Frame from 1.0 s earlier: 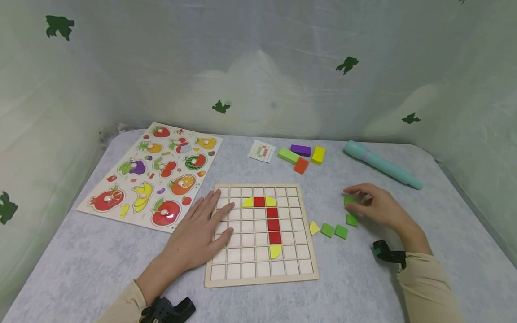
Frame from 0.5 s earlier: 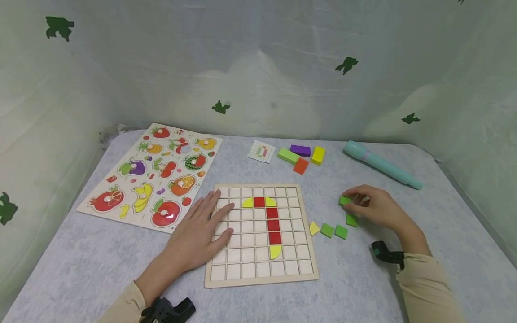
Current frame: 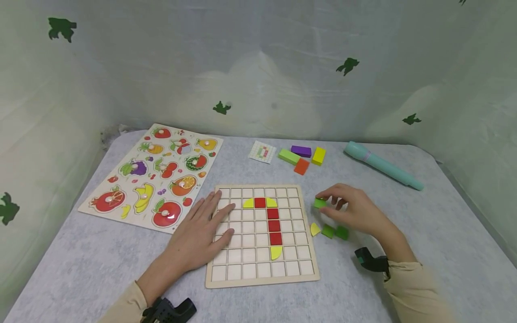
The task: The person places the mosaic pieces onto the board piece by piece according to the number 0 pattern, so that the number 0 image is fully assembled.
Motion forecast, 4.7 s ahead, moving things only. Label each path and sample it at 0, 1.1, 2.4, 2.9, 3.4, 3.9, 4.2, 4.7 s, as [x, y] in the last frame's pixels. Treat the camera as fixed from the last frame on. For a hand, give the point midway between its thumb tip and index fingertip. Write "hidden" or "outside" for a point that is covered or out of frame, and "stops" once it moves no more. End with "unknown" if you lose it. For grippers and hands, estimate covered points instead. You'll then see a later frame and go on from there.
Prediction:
green square tile: [320, 204] [263, 254] stops
yellow quarter-circle tile: [315, 229] [315, 229] [315, 226] [314, 224] [311, 222] [284, 237] [264, 251] [251, 256]
right hand: [312, 206] [253, 257] [304, 226] [304, 227] [301, 225] [273, 239] [253, 254] [242, 260]

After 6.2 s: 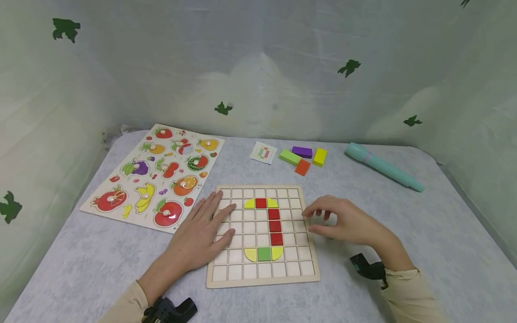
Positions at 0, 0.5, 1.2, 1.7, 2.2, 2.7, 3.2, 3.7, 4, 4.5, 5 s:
green square tile: [329, 231] [329, 231] [319, 220] [290, 222] [262, 238] [250, 240] stops
right hand: [298, 225] [316, 230] [310, 222] [282, 225] [253, 240] [243, 245] [253, 237] [282, 234] [301, 226] [328, 218] [344, 222]

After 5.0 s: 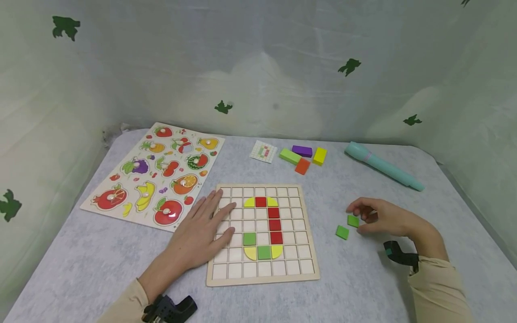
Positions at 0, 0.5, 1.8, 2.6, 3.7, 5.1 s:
green square tile: [353, 221] [349, 217] [267, 213] [249, 226] stops
green square tile: [343, 232] [343, 232] [343, 232] [343, 232] [343, 232] [321, 220]
right hand: [344, 221] [340, 219] [261, 214] [246, 229] [314, 220] [312, 222]

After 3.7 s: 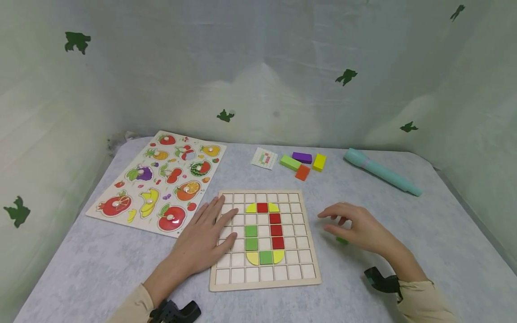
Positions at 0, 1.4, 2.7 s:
green square tile: [342, 240] [322, 224] [253, 219]
right hand: [314, 224] [312, 227] [245, 221]

